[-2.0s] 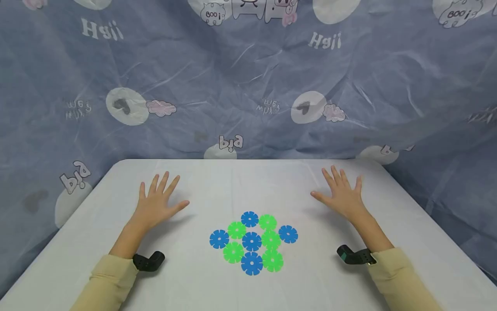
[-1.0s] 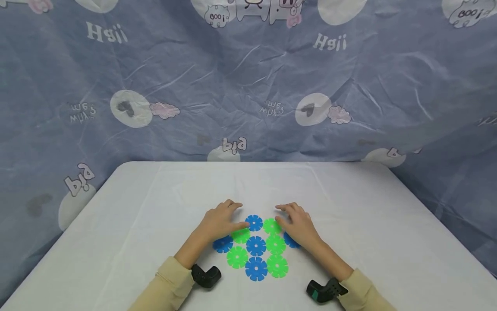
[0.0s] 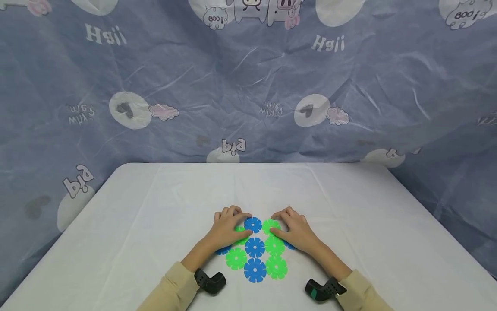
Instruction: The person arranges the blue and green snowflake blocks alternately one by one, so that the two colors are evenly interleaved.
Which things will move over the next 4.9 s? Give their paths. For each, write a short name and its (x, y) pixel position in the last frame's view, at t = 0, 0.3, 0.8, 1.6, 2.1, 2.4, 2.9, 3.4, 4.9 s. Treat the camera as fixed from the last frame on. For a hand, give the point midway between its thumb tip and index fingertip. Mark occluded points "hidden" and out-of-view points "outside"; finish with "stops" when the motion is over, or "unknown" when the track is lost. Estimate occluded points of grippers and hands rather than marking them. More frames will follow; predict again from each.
blue snowflake block: (253, 225) (253, 225) (252, 224) (249, 218) (223, 208) (213, 207) (209, 209) (204, 209) (203, 211)
left hand: (257, 224) (257, 225) (257, 224) (253, 214) (226, 204) (216, 203) (211, 205) (206, 206) (211, 212)

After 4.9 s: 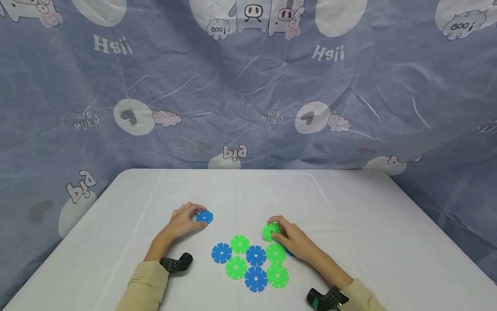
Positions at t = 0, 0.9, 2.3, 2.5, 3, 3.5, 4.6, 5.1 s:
green snowflake block: (272, 232) (269, 227) (224, 217) stops
blue snowflake block: (221, 253) (221, 253) (221, 253) (221, 253) (221, 253) (221, 253) (219, 249) (240, 216)
right hand: (274, 229) (273, 221) (230, 215) (230, 216) (228, 217) (233, 225) (223, 245) (244, 212)

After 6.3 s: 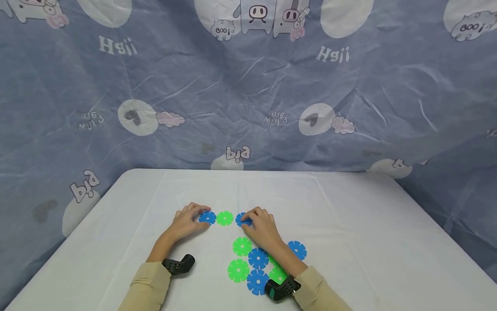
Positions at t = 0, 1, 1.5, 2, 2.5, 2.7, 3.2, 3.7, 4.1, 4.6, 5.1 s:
green snowflake block: (242, 246) (242, 246) (242, 246) (244, 246) (249, 237) (255, 228) (262, 221) (261, 220) stops
right hand: (247, 224) (245, 222) (245, 243) (249, 246) (253, 235) (259, 226) (267, 219) (264, 220) (264, 218) stops

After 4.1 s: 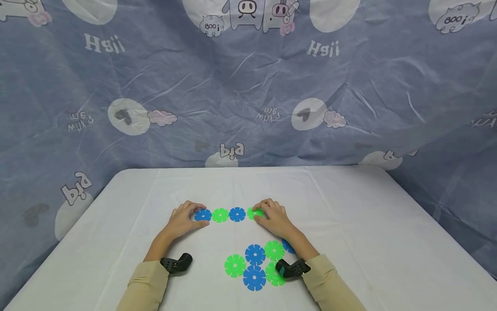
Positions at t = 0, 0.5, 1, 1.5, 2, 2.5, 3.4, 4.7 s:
blue snowflake block: (255, 255) (255, 255) (255, 255) (255, 255) (255, 255) (255, 254) (272, 213) (271, 212)
right hand: (258, 214) (257, 214) (257, 211) (255, 220) (256, 251) (257, 255) (277, 209) (278, 216)

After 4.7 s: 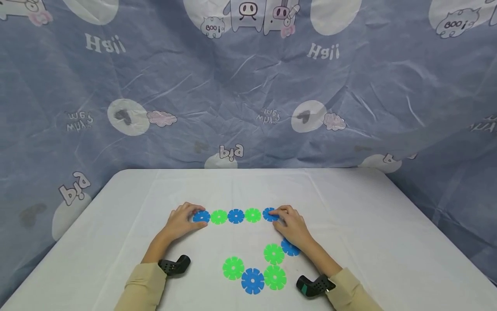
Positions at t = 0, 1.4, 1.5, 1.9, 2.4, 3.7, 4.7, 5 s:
green snowflake block: (233, 268) (233, 268) (233, 268) (233, 268) (234, 268) (256, 240) (288, 215) (290, 214)
right hand: (277, 218) (269, 219) (261, 224) (236, 259) (235, 269) (257, 238) (292, 212) (292, 215)

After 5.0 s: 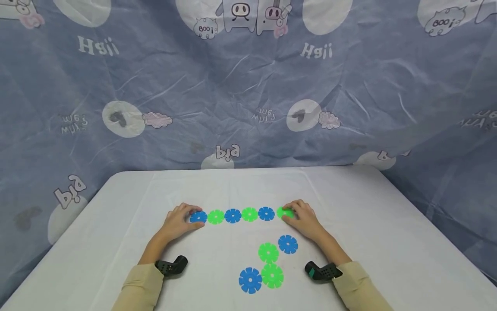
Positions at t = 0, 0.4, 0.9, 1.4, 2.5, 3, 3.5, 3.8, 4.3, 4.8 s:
blue snowflake block: (288, 244) (288, 244) (288, 244) (288, 244) (286, 244) (287, 243) (287, 232) (290, 220) (300, 212) (301, 213)
right hand: (288, 213) (286, 214) (288, 211) (290, 212) (295, 242) (295, 244) (293, 229) (297, 217) (308, 209) (305, 211)

